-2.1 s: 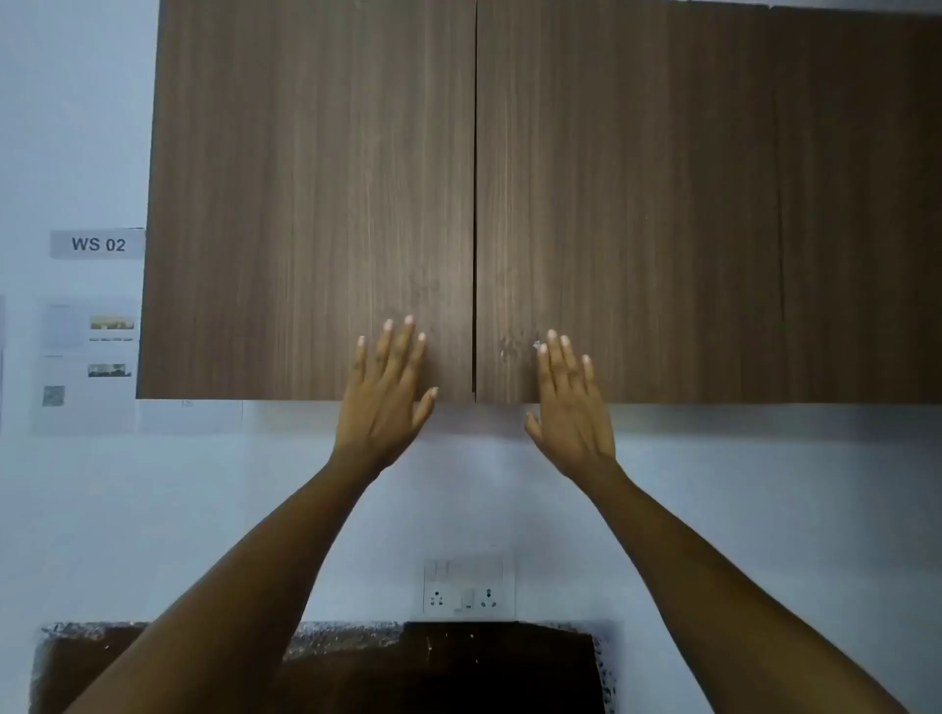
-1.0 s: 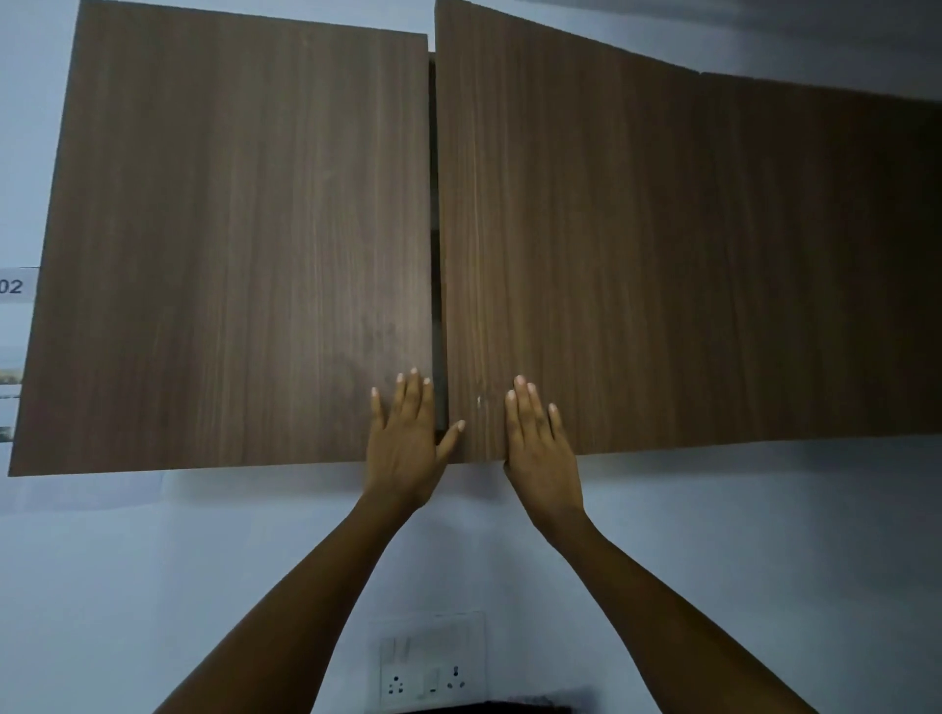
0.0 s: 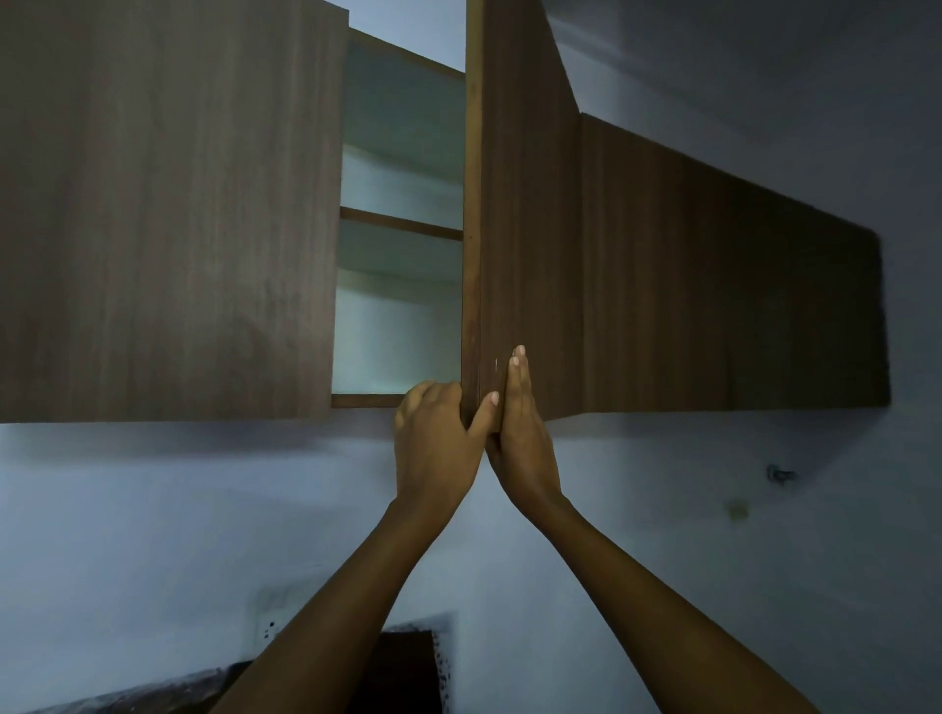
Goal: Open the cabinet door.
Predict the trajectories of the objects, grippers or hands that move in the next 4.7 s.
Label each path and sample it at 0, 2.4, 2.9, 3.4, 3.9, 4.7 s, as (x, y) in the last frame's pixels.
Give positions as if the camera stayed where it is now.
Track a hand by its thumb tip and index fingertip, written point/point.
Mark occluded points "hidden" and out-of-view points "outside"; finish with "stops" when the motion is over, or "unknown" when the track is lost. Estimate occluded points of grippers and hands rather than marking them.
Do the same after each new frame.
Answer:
wooden cabinet door: (523, 221) (777, 252) (641, 256) stops
wooden cabinet door: (169, 206) (169, 206) (169, 206) (110, 207) (100, 221) (116, 169)
left hand: (486, 388)/(467, 406) (824, 421)/(779, 401) (431, 436)/(431, 441) (304, 416)/(312, 440) (306, 410)/(319, 416) (267, 423)/(293, 430)
right hand: (478, 410)/(514, 351) (782, 475)/(800, 456) (481, 435)/(481, 425) (312, 370)/(344, 348) (308, 367)/(319, 355) (277, 358)/(298, 342)

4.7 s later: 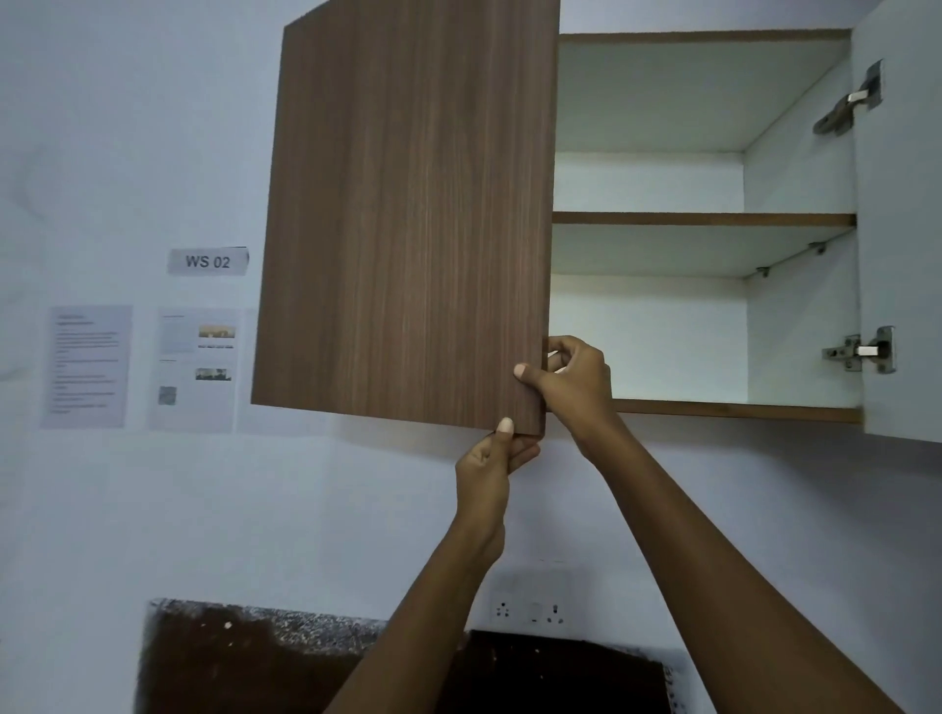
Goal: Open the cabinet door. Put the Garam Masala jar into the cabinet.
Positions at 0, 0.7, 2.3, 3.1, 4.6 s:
wooden cabinet door: (405, 213) (253, 136) outside outside hidden
left hand: (508, 421)/(528, 429) (339, 437)/(387, 442) outside outside outside
right hand: (516, 361)/(532, 346) (343, 336)/(375, 321) outside outside outside

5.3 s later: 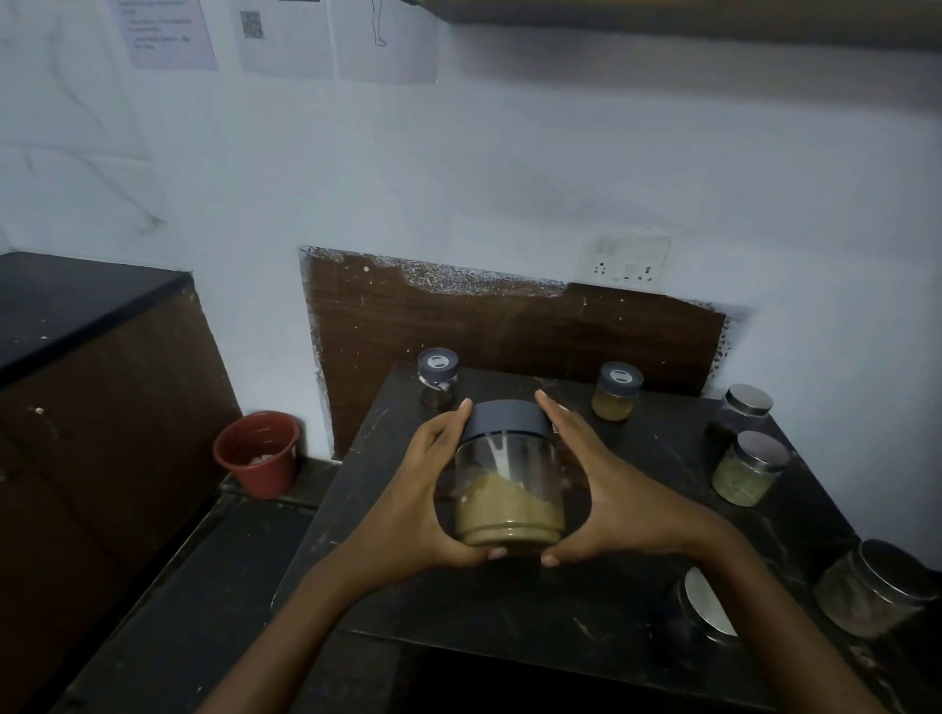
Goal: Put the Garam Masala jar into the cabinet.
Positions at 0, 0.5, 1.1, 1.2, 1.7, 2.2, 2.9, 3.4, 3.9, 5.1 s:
Garam Masala jar with grey lid: (508, 476) (512, 470) (523, 471) (523, 476) (527, 479) (524, 480) (632, 460) (717, 329) (612, 0) outside
left hand: (509, 555)/(473, 394) (517, 549)/(480, 389) (523, 548)/(480, 387) (526, 559)/(481, 384) (529, 561)/(490, 387) (528, 556)/(487, 388) (607, 542)/(578, 383) (657, 423)/(634, 272) (572, 127)/outside outside
right hand: (538, 564)/(537, 388) (539, 562)/(539, 383) (553, 570)/(549, 391) (548, 565)/(542, 394) (552, 571)/(549, 397) (547, 568)/(544, 396) (633, 542)/(623, 382) (687, 427)/(690, 272) (595, 134)/outside outside

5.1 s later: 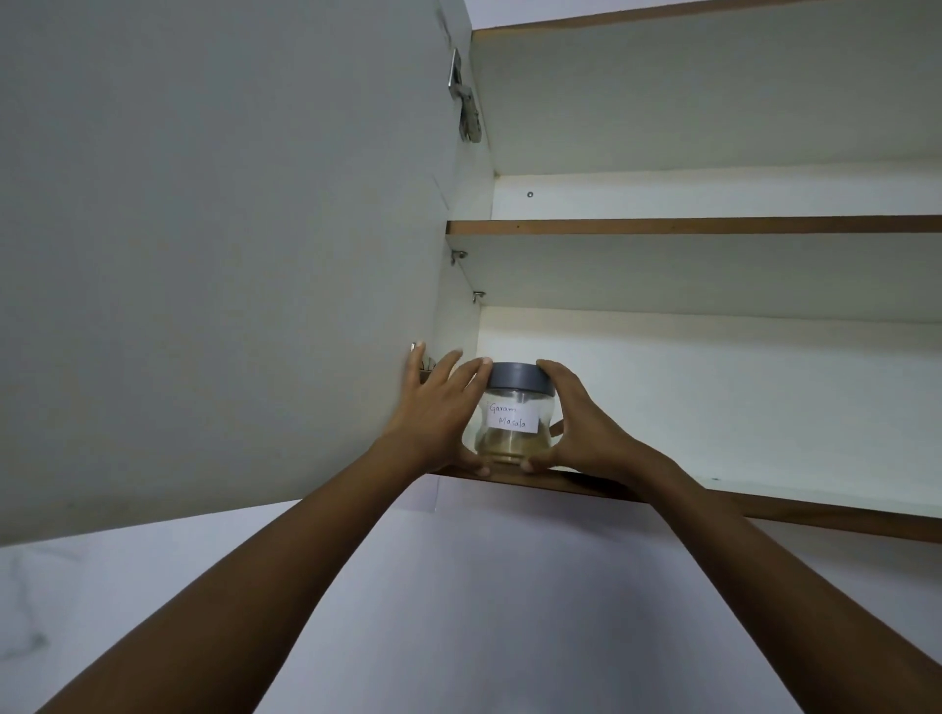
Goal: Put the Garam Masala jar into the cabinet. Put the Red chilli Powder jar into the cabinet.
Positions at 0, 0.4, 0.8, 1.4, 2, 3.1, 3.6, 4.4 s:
Garam Masala jar with grey lid: (515, 415) (486, 410) (480, 411) (475, 401) stops
left hand: (495, 460)/(483, 349) (483, 449)/(446, 370) (483, 448)/(448, 368) (595, 691)/(579, 643) unknown
right hand: (521, 467)/(534, 363) (489, 456)/(511, 363) (473, 460)/(525, 360) (612, 700)/(596, 624) unknown

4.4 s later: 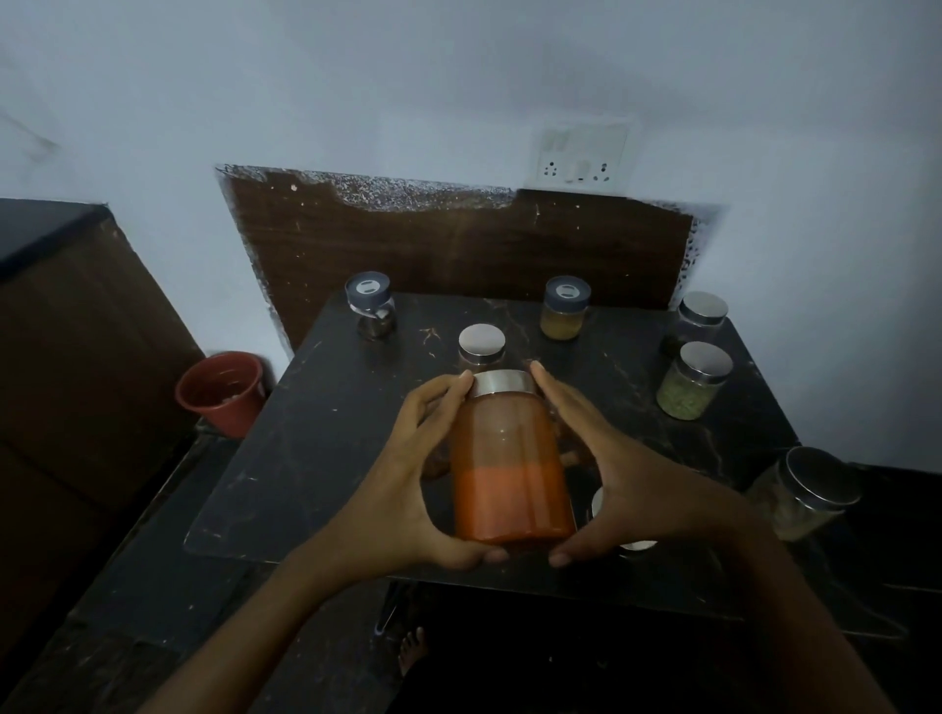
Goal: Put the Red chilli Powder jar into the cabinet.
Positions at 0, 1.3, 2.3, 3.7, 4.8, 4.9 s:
Red chilli Powder jar with steel lid: (509, 461) (497, 455) (460, 47) outside outside outside
left hand: (504, 550)/(474, 369) (501, 548)/(473, 356) (435, 144)/outside outside outside outside
right hand: (542, 558)/(532, 357) (507, 549)/(516, 349) (478, 135)/outside outside outside outside

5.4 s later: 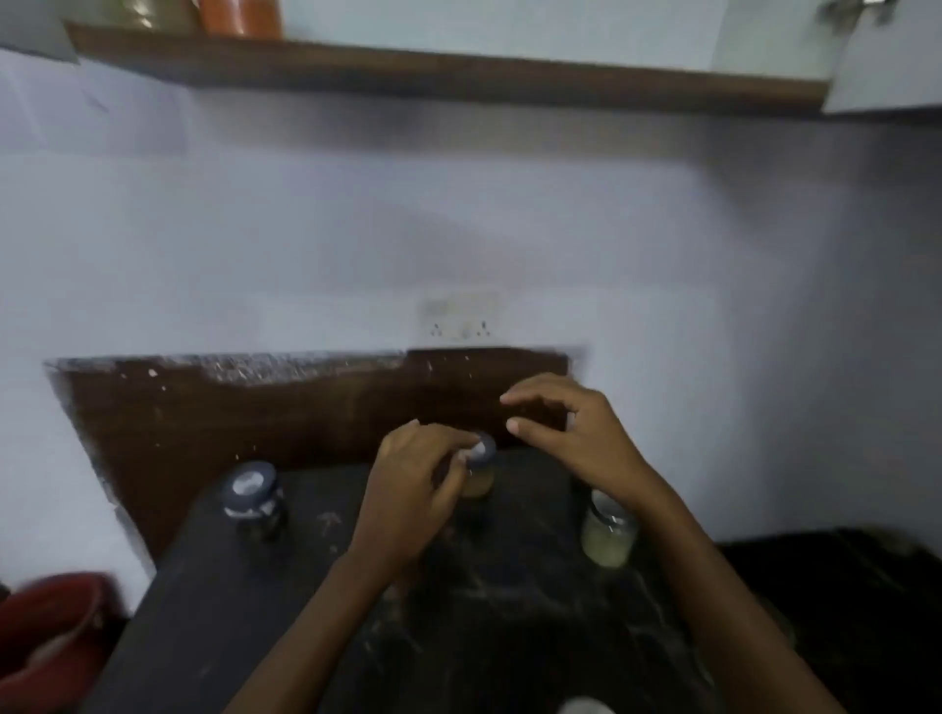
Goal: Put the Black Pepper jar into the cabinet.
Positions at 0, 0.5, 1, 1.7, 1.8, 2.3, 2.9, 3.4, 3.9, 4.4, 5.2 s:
Black Pepper jar with steel lid: (586, 707) outside outside outside outside outside outside outside outside outside (388, 166)
left hand: (460, 450)/(476, 440) outside outside/(576, 697) outside/(634, 668) outside/(632, 670) outside/(622, 684) outside/(610, 678) outside/(575, 665) outside/(589, 658) outside/(564, 623) (413, 352)/(402, 118)
right hand: (507, 423)/(498, 404) outside/(582, 704) outside/(590, 673) outside/(614, 631) outside/(637, 605) outside/(684, 690) outside outside outside outside/(651, 683) (455, 358)/(465, 118)

